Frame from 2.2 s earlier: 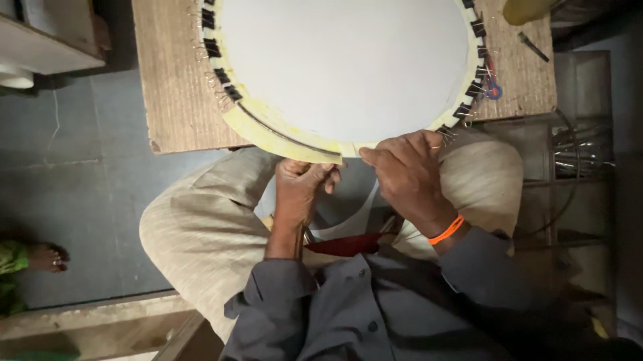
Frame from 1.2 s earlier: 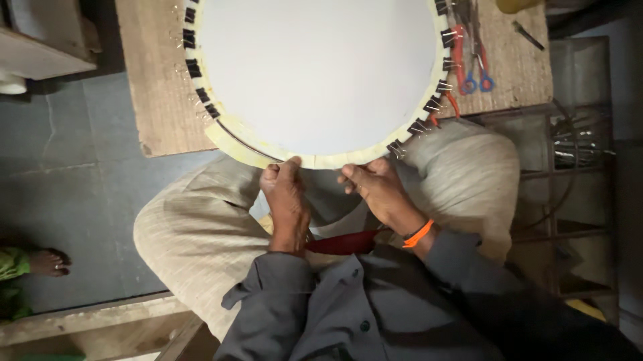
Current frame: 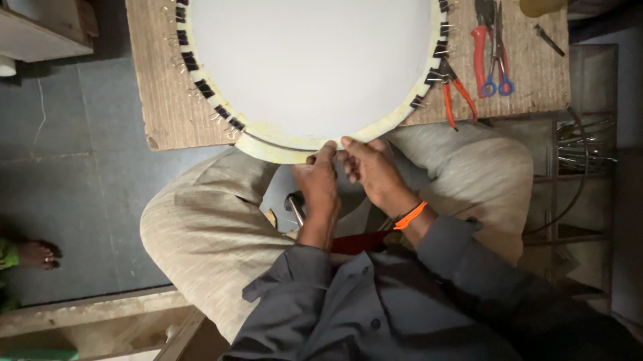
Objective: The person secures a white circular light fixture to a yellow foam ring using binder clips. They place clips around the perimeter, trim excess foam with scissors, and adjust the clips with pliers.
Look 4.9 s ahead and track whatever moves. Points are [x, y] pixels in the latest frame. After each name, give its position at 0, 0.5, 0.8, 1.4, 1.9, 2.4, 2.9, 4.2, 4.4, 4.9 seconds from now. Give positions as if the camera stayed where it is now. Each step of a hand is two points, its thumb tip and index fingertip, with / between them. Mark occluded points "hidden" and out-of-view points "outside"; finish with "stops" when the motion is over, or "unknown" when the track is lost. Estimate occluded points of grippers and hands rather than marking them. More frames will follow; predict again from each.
white round panel with yellow rim and binder clips: [312, 42] [312, 39] [310, 40] [308, 39] [336, 44] [334, 74] [336, 70] [344, 65] [344, 67] [339, 76]
left hand: [332, 144]/[328, 145] [334, 154]/[336, 150] [333, 148]/[339, 159] [325, 138]/[328, 165] [341, 150]/[340, 166] [329, 160]/[332, 152] [343, 160]/[342, 162] [338, 149]/[345, 143] [338, 139]/[341, 139] [334, 139]/[338, 135]
right hand: [349, 142]/[345, 148] [374, 132]/[373, 139] [372, 135]/[370, 140] [360, 137]/[358, 143] [359, 138]/[357, 141] [369, 132]/[367, 140] [383, 135]/[380, 140] [363, 155]/[360, 146] [356, 153]/[354, 149] [350, 142]/[349, 138]

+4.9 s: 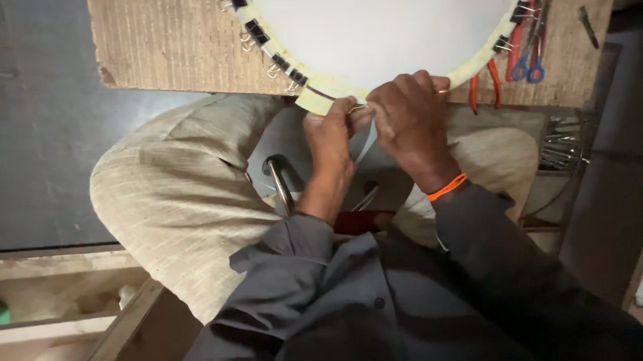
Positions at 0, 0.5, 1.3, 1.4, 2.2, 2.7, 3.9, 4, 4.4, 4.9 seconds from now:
white round panel with yellow rim and binder clips: [374, 20] [350, 34] [349, 3] [348, 7] outside outside outside outside outside outside
left hand: [348, 99]/[352, 96] [343, 100]/[351, 100] [352, 101]/[344, 98] [352, 101]/[344, 97] [352, 115]/[357, 110] [366, 113]/[367, 116] [365, 126]/[363, 125] [357, 130]/[359, 125] [360, 118]/[361, 120] [360, 102]/[360, 106]
right hand: [373, 106]/[374, 100] [375, 100]/[376, 95] [375, 124]/[373, 119] [369, 119]/[366, 117] [393, 99]/[391, 101] [407, 106]/[408, 114] [390, 112]/[393, 122] [396, 113]/[403, 123] [397, 116]/[405, 129] [385, 114]/[386, 120]

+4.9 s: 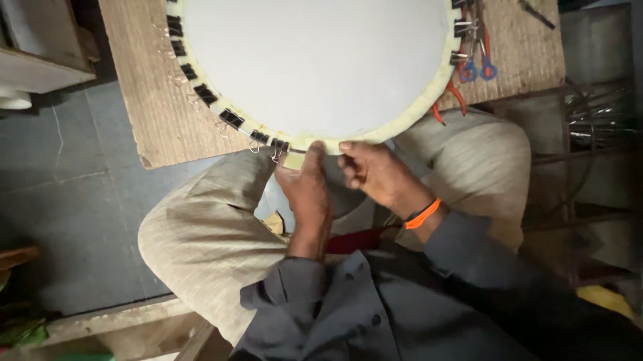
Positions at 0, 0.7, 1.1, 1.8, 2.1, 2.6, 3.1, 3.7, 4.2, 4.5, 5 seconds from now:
white round panel with yellow rim and binder clips: [316, 45] [319, 45] [301, 48] [322, 31] [315, 24] [283, 23] [275, 18] [273, 17] hidden hidden hidden
left hand: [318, 145]/[319, 148] [306, 171]/[310, 155] [305, 162]/[308, 164] [297, 141]/[293, 160] [294, 143]/[292, 163] [256, 142]/[273, 139] [275, 141]/[281, 144] [267, 141]/[270, 145] [241, 242]/[244, 244] [191, 289]/[194, 292] [141, 274]/[146, 277]
right hand: [345, 148]/[349, 152] [341, 142]/[342, 145] [342, 149]/[343, 152] [318, 145]/[320, 146] [307, 146]/[306, 151] [340, 128]/[337, 133] [344, 126]/[342, 130] [347, 116]/[348, 121] [210, 197]/[210, 198] unknown

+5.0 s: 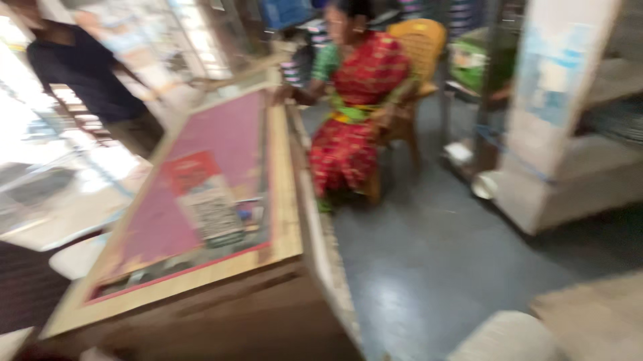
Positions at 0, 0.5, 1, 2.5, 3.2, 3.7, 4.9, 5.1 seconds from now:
left hand: [453, 312]/[452, 317] outside outside outside outside outside outside outside
right hand: [556, 271]/[546, 267] outside outside outside outside outside outside outside

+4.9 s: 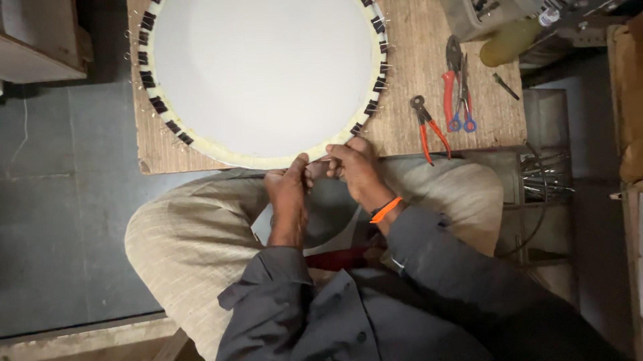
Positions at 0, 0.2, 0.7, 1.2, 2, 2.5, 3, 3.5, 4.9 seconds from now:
white round panel with yellow rim and binder clips: [262, 59] [265, 56] [262, 52] [260, 54] [265, 75] [270, 79] [267, 83] [265, 81] [271, 86]
orange-handled pincer pliers: [426, 126] [426, 126] [426, 126] [426, 126] [397, 197] [369, 188] [362, 180] stops
left hand: [303, 154]/[306, 165] [302, 152]/[303, 164] [297, 151]/[297, 163] [293, 148]/[289, 150] [318, 162]/[318, 165] [330, 162]/[329, 168] [328, 162]/[326, 165] [328, 163]/[327, 166] [333, 163]/[333, 165]
right hand: [330, 146]/[331, 149] [330, 146]/[330, 149] [336, 139]/[332, 145] [421, 155]/[441, 121] [396, 206]/[390, 205] [362, 199]/[360, 193] [358, 193]/[360, 192] [353, 189]/[361, 198] [354, 197]/[352, 190]

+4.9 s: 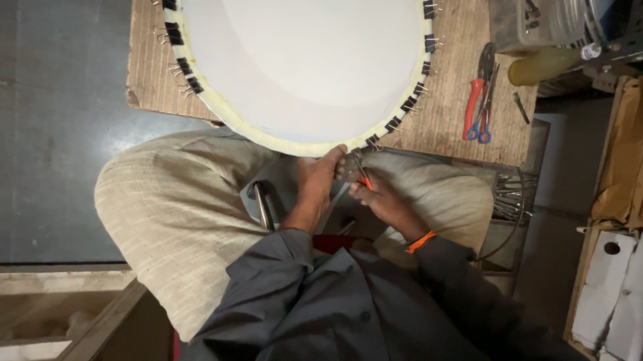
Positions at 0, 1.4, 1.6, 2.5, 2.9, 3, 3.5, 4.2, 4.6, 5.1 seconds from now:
white round panel with yellow rim and binder clips: [300, 45] [300, 51] [299, 55] [307, 32] [306, 40] [304, 44] [313, 32] [309, 35] [316, 28] [315, 35]
right hand: [352, 187]/[349, 179] [350, 181]/[347, 180] [346, 178]/[346, 184] [352, 177]/[350, 170] [350, 171]/[351, 179] [349, 171]/[353, 180] [352, 177]/[350, 168] [349, 177]/[354, 192] [353, 177]/[355, 189] [349, 185]/[348, 177]

